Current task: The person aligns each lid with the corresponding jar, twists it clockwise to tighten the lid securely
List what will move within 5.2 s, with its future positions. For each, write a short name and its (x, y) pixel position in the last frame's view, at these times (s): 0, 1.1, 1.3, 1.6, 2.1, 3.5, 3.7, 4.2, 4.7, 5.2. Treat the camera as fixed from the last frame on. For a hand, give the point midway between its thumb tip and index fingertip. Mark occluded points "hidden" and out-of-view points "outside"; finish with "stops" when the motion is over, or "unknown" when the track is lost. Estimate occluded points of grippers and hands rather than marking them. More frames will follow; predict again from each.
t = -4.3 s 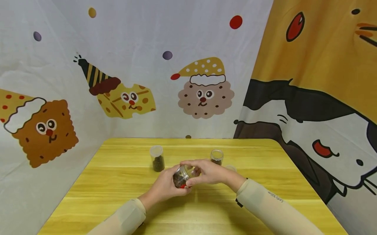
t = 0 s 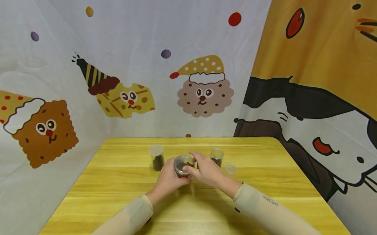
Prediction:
wide clear jar with red label: (183, 168) (183, 160) stops
wide clear lid: (184, 163) (183, 154) stops
slim clear jar of dark tea: (216, 158) (216, 158) (216, 158) (216, 158) (216, 158) (218, 159) (217, 159) (217, 159) (216, 160) (194, 168)
small clear lid: (230, 169) (230, 169) (230, 169) (230, 169) (230, 169) (230, 169) (230, 169) (229, 168) (229, 166) (219, 161)
left hand: (189, 168) (185, 158) (185, 158) (182, 159) (186, 178) (219, 161) (221, 163) (220, 163) (219, 165) (200, 172)
right hand: (187, 160) (192, 156) (193, 157) (194, 159) (210, 182) (232, 172) (232, 171) (232, 173) (229, 167) (217, 159)

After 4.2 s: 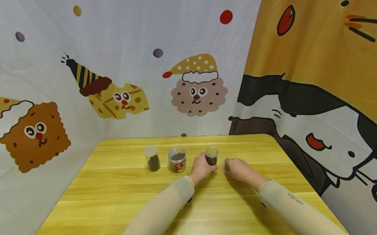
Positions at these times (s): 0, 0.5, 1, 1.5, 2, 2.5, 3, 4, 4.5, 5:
slim clear jar of dark tea: (211, 158) (210, 159) (189, 168) (168, 167) (172, 169) (172, 171) (172, 173) (172, 174) stops
small clear lid: (224, 166) (224, 164) (214, 159) (188, 158) (184, 163) (183, 166) (184, 168) (184, 170) stops
left hand: (215, 162) (214, 163) (195, 171) (170, 170) (174, 172) (174, 172) (176, 174) stops
right hand: (227, 171) (224, 166) (211, 158) (187, 157) (183, 162) (180, 167) (181, 169) (182, 168) (183, 174) (183, 173)

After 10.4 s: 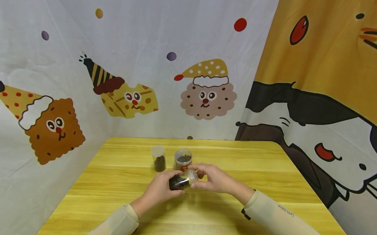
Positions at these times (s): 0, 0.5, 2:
slim clear jar of dark tea: (181, 181) (183, 181) (191, 176)
small clear lid: (193, 177) (193, 176) (195, 168)
left hand: (184, 183) (183, 182) (195, 178)
right hand: (190, 177) (190, 175) (204, 174)

